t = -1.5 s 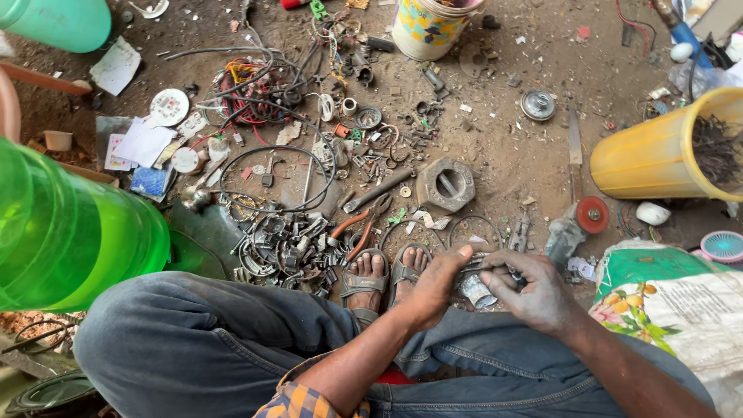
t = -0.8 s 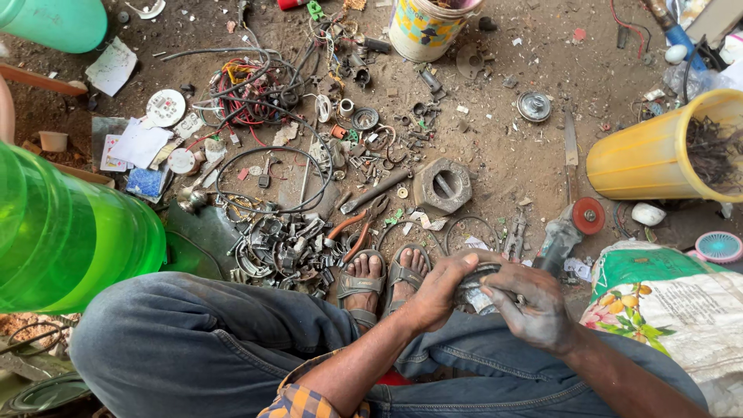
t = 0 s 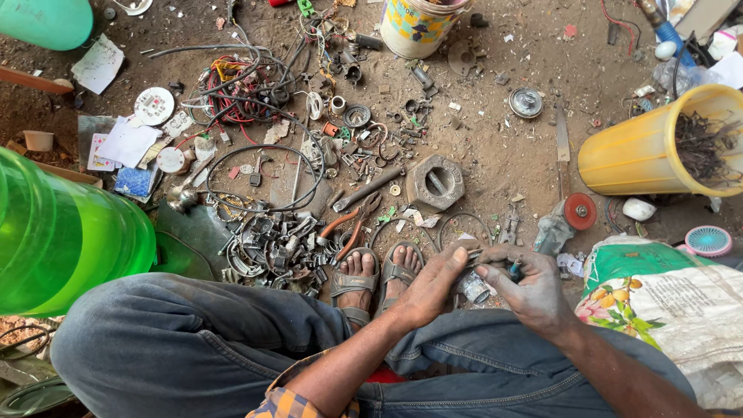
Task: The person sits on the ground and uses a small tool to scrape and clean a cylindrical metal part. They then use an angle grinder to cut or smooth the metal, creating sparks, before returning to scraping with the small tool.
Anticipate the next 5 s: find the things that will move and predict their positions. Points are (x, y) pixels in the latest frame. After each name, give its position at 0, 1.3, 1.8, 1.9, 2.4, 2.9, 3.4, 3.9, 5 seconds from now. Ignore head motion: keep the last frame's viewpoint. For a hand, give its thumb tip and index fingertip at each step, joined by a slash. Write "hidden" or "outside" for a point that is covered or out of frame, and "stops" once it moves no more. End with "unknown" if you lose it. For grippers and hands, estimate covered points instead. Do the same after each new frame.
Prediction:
round metal part with cylindrical hub: (472, 279) (470, 272) (468, 272) (468, 273) (472, 281) (471, 275) (464, 273) (456, 266) (423, 246)
small teal-handled screwdriver: (513, 269) (521, 261) (526, 264) (524, 266) (518, 272) (521, 268) (523, 268) (512, 267) (452, 276)
left hand: (459, 252)/(479, 248) (450, 240)/(481, 268) (452, 240)/(482, 268) (451, 239)/(484, 265) (461, 251)/(481, 244) (458, 242)/(489, 247) (447, 237)/(483, 253) (435, 233)/(471, 232) (396, 218)/(425, 208)
right hand: (482, 271)/(480, 264) (488, 255)/(488, 254) (491, 259)/(490, 263) (489, 260)/(488, 264) (482, 271)/(485, 262) (485, 261)/(492, 259) (488, 258)/(490, 264) (478, 259)/(482, 253) (476, 301)/(452, 263)

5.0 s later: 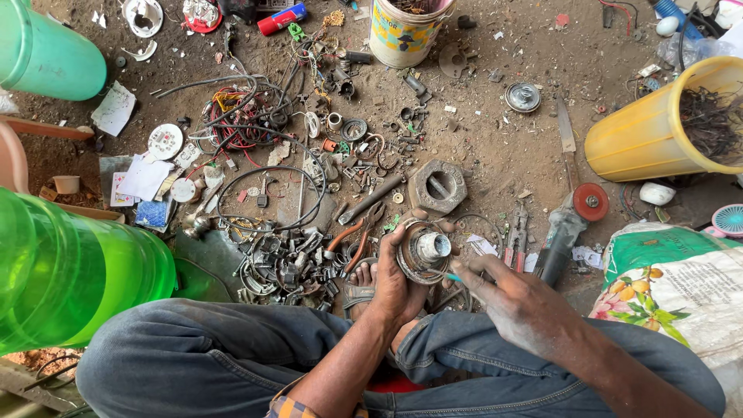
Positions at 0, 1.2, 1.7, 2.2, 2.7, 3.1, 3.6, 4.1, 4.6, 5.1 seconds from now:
round metal part with cylindrical hub: (425, 251) (423, 252) (423, 248) (412, 234) (423, 237) (417, 242) (424, 248) (421, 247) (438, 253) (420, 244)
small teal-handled screwdriver: (457, 279) (448, 278) (439, 271) (468, 271) (465, 266) (457, 264) (457, 270) (450, 268) (469, 272) (474, 257)
left hand: (397, 225)/(425, 213) (396, 241)/(408, 226) (404, 243)/(411, 220) (394, 222)/(407, 211) (398, 224)/(407, 210) (388, 229)/(411, 202) (398, 229)/(429, 200) (397, 231)/(425, 205) (424, 247)/(441, 212) (405, 232)/(425, 196)
right hand: (484, 304)/(456, 266) (447, 289)/(446, 268) (439, 288)/(443, 267) (462, 277)/(462, 257) (463, 276)/(459, 255) (454, 272)/(454, 254) (452, 274)/(456, 262) (448, 273)/(451, 264) (466, 270)/(475, 251) (469, 265)/(468, 235)

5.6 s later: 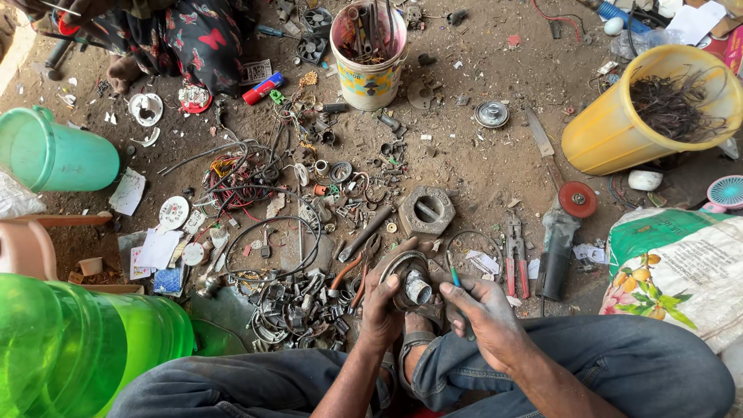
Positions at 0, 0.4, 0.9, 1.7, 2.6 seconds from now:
round metal part with cylindrical hub: (410, 283) (425, 290) (426, 288) (414, 283) (436, 292)
small teal-handled screwdriver: (456, 281) (467, 277) (479, 281) (502, 280) (469, 291)
small dark ring: hidden hidden (435, 291) (455, 133) (467, 100)
left hand: (395, 280)/(414, 242) (413, 289)/(435, 257) (396, 273)/(422, 252) (378, 260)/(419, 244) (399, 269)/(438, 255)
right hand: (446, 288)/(431, 282) (449, 283)/(447, 284) (458, 285)/(456, 280) (477, 270)/(482, 244) (455, 303)/(445, 273)

